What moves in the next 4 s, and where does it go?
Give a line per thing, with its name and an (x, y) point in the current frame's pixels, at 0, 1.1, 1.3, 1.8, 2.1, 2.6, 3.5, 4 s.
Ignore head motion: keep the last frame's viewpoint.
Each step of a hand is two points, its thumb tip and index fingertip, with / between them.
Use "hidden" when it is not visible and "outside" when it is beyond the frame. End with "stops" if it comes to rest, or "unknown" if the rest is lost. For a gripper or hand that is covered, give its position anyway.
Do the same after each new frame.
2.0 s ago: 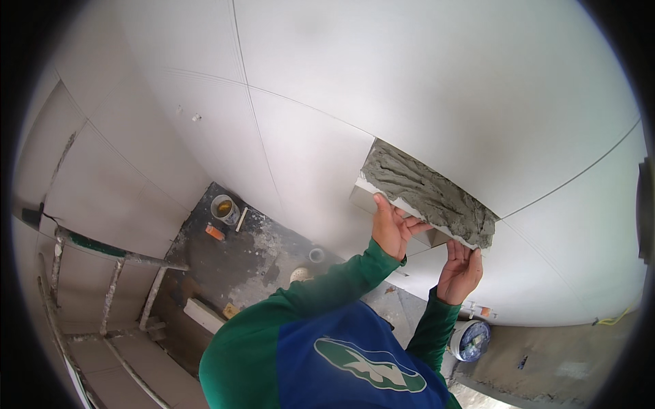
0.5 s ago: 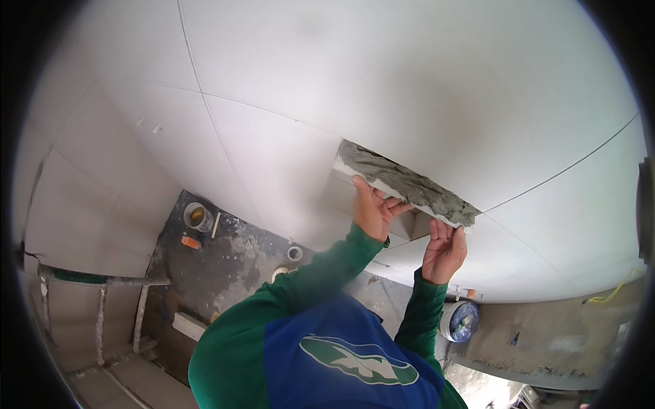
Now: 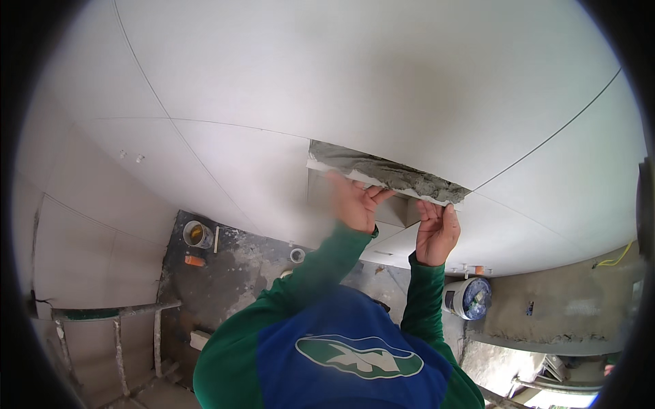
white tile coated with gray mortar: (389, 177) (384, 172) (393, 171) (394, 163) (394, 164) (390, 163) stops
left hand: (329, 173)/(357, 157) (313, 165)/(340, 145) (300, 154)/(327, 130) (296, 144)/(322, 125) (298, 147)/(317, 130) (299, 148)/(325, 127) (304, 147)/(332, 130) (300, 151)/(327, 135)
right hand: (452, 210)/(441, 196) (448, 198)/(435, 199) (451, 196)/(434, 197) (452, 187)/(434, 174) (451, 190)/(431, 177) (449, 188)/(434, 178) (450, 188)/(437, 178) (449, 189)/(433, 185)

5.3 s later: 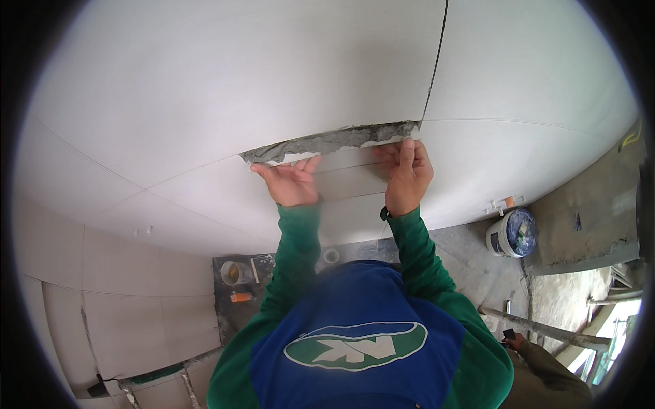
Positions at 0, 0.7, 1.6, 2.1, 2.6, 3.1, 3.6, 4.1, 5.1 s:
left hand: (249, 168)/(269, 148) (251, 168)/(275, 145) (252, 170)/(279, 142) (253, 169)/(280, 141) (255, 169)/(284, 142) (250, 168)/(275, 140) (247, 169)/(268, 141) (247, 168)/(268, 141) (249, 168)/(282, 134)
right hand: (406, 145)/(399, 143) (343, 177)/(347, 144) (340, 170)/(344, 138) (345, 182)/(349, 148) (394, 174)/(397, 157) (379, 157)/(371, 128) (390, 118)/(369, 105) (390, 115)/(371, 103) (413, 111)/(385, 93)

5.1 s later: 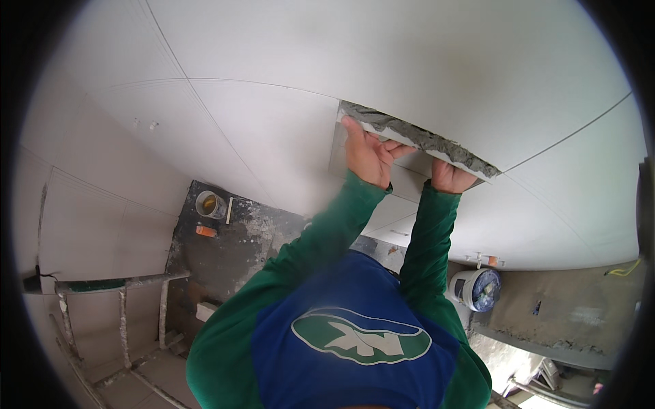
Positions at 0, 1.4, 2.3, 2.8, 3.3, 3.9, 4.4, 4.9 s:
white tile coated with gray mortar: (422, 141) (421, 137) (415, 139) (434, 138) (444, 146) (438, 142) (422, 139) (412, 136)
left hand: (337, 116)/(378, 102) (340, 115)/(366, 99) (334, 116)/(353, 104) (326, 109)/(357, 99) (346, 123)/(384, 115) (340, 127)/(376, 114) (328, 131)/(348, 106) (329, 135)/(366, 125)
right hand: (489, 153)/(478, 126) (470, 144)/(464, 120) (468, 146)/(459, 124) (477, 180)/(476, 149) (481, 184)/(470, 153) (475, 181)/(468, 154) (474, 185)/(471, 164) (465, 198)/(474, 177)

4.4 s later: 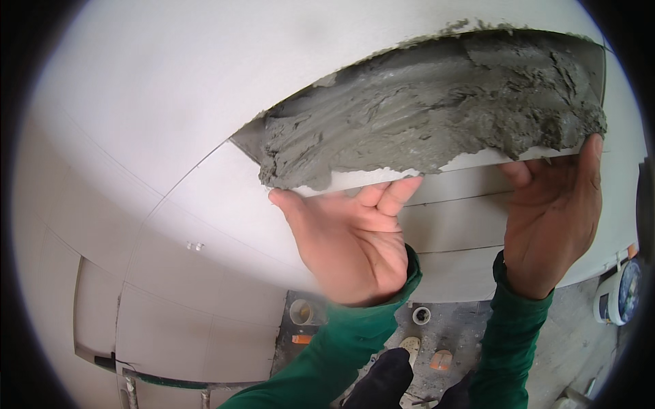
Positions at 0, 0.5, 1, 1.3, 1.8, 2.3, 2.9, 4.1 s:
white tile coated with gray mortar: (430, 121) (405, 130) (417, 135) (435, 141) (468, 102) (450, 92) (399, 103) (372, 101)
left hand: (259, 212)/(304, 156) (284, 217)/(322, 169) (293, 213)/(360, 241) (311, 214)/(372, 227) (302, 186)/(336, 154) (283, 173)/(309, 123) (273, 180)/(354, 180) (237, 165)/(343, 182)
right hand: (600, 151)/(565, 104) (602, 199)/(590, 130) (619, 182)/(591, 132) (633, 178)/(602, 121) (606, 102)/(553, 71) (600, 78)/(546, 56) (598, 71)/(559, 70) (592, 69)/(565, 83)

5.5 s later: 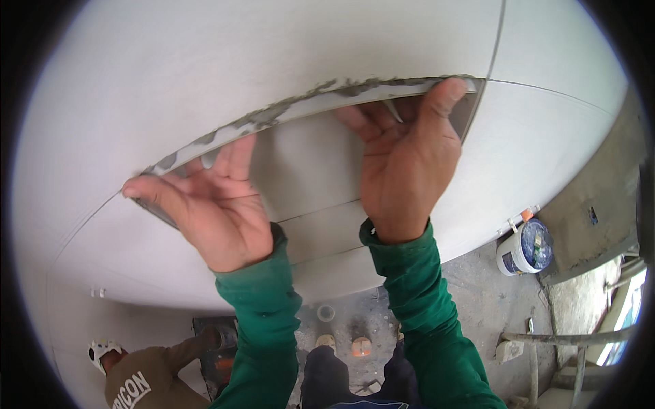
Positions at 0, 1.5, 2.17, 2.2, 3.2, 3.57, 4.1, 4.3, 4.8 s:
white tile coated with gray mortar: (302, 107) (341, 106) (265, 111) (266, 107) (280, 138) (289, 133) (279, 131) (280, 125) (290, 128)
left hand: (128, 194)/(159, 142) (125, 184)/(164, 138) (83, 180)/(160, 121) (81, 171)/(160, 118) (111, 206)/(170, 129) (124, 205)/(174, 159) (113, 206)/(164, 163) (111, 203)/(163, 160) (117, 201)/(165, 153)
right hand: (467, 85)/(395, 63) (438, 82)/(389, 101) (489, 22)/(421, 11) (485, 18)/(419, 11) (521, 82)/(442, 29) (512, 89)/(454, 49) (470, 90)/(431, 91) (458, 90)/(424, 101) (429, 102)/(414, 104)

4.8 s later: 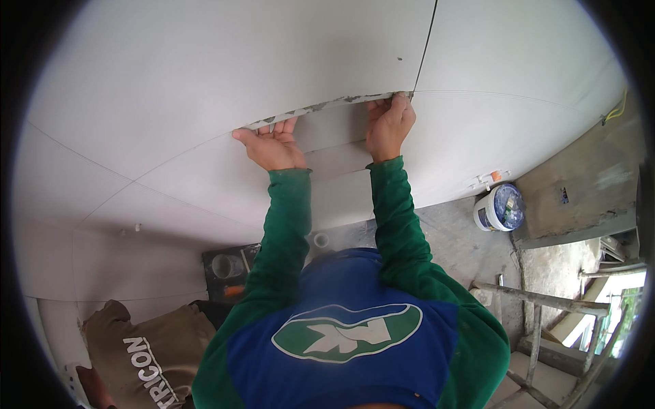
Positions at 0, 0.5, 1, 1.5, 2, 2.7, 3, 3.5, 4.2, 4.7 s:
left hand: (231, 134)/(254, 112) (235, 137)/(253, 116) (237, 135)/(255, 118) (238, 137)/(258, 122) (244, 131)/(260, 124) (243, 127)/(261, 121) (245, 134)/(263, 130) stops
right hand: (390, 95)/(383, 95) (386, 98)/(381, 96) (394, 99)/(376, 102) (397, 103)/(379, 104) (399, 96)/(387, 94) (397, 98)/(385, 100) (400, 101)/(387, 103) (402, 100)/(389, 100) (399, 102)/(388, 96) (398, 102)/(385, 109)

